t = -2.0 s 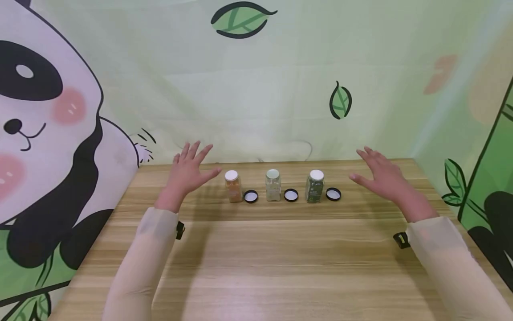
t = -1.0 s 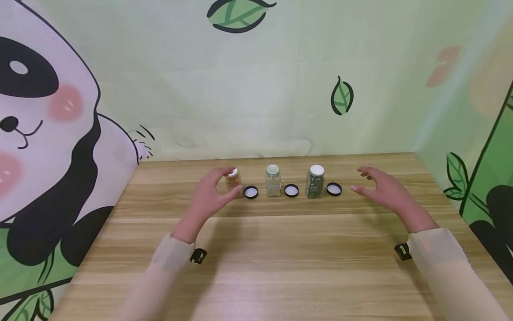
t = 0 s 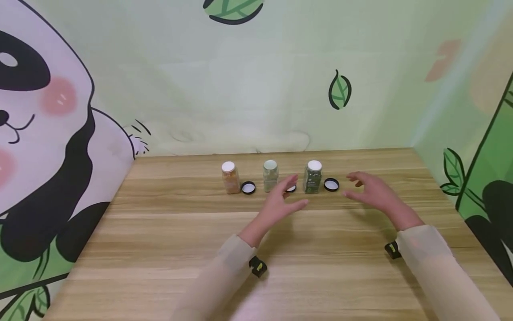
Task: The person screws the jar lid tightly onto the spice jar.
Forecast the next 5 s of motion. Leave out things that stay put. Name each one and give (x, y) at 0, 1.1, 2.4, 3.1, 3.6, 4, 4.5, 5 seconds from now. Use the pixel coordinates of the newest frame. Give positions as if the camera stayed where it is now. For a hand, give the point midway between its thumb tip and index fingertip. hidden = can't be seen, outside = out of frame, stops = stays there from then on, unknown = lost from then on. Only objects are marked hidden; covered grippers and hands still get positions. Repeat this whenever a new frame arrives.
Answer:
black jar lid with white lining: (331, 185) (331, 185) (332, 184) (332, 181) (331, 170) (331, 168) (331, 167) (326, 164)
left hand: (297, 185) (305, 171) stops
right hand: (335, 183) (326, 181) (322, 184) (322, 181) (321, 171) (320, 170) (320, 168) (315, 164)

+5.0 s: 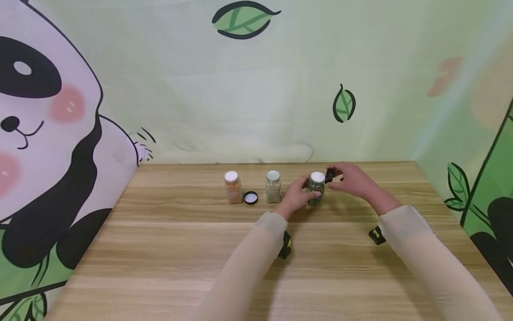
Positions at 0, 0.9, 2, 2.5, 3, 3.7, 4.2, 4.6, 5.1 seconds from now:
black jar lid with white lining: (329, 176) (319, 174) stops
right hand: (318, 175) (309, 174) stops

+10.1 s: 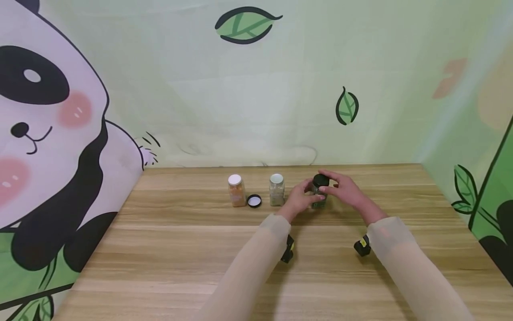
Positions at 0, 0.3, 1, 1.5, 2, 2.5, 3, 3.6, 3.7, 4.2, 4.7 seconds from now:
left hand: (313, 184) (313, 185) (314, 185) (313, 185) (313, 184) (314, 179) (294, 197) (269, 202) (268, 201) (267, 191) (271, 184)
right hand: (311, 178) (311, 179) (313, 177) (311, 178) (312, 178) (320, 172) (324, 184) (312, 206) (308, 209) (297, 205) (293, 198)

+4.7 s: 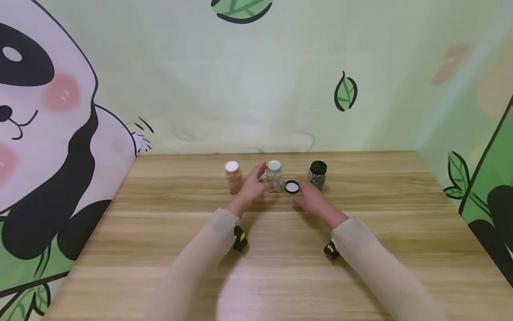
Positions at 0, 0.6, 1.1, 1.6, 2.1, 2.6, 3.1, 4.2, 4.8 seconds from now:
black jar lid with white lining: (292, 186) (290, 186) (290, 186) (289, 187) (291, 175) (290, 170) (283, 162) (275, 165) (274, 165)
right hand: (289, 185) (288, 183) (287, 184) (283, 186) (284, 173) (283, 168) (277, 161) (267, 164) (269, 162)

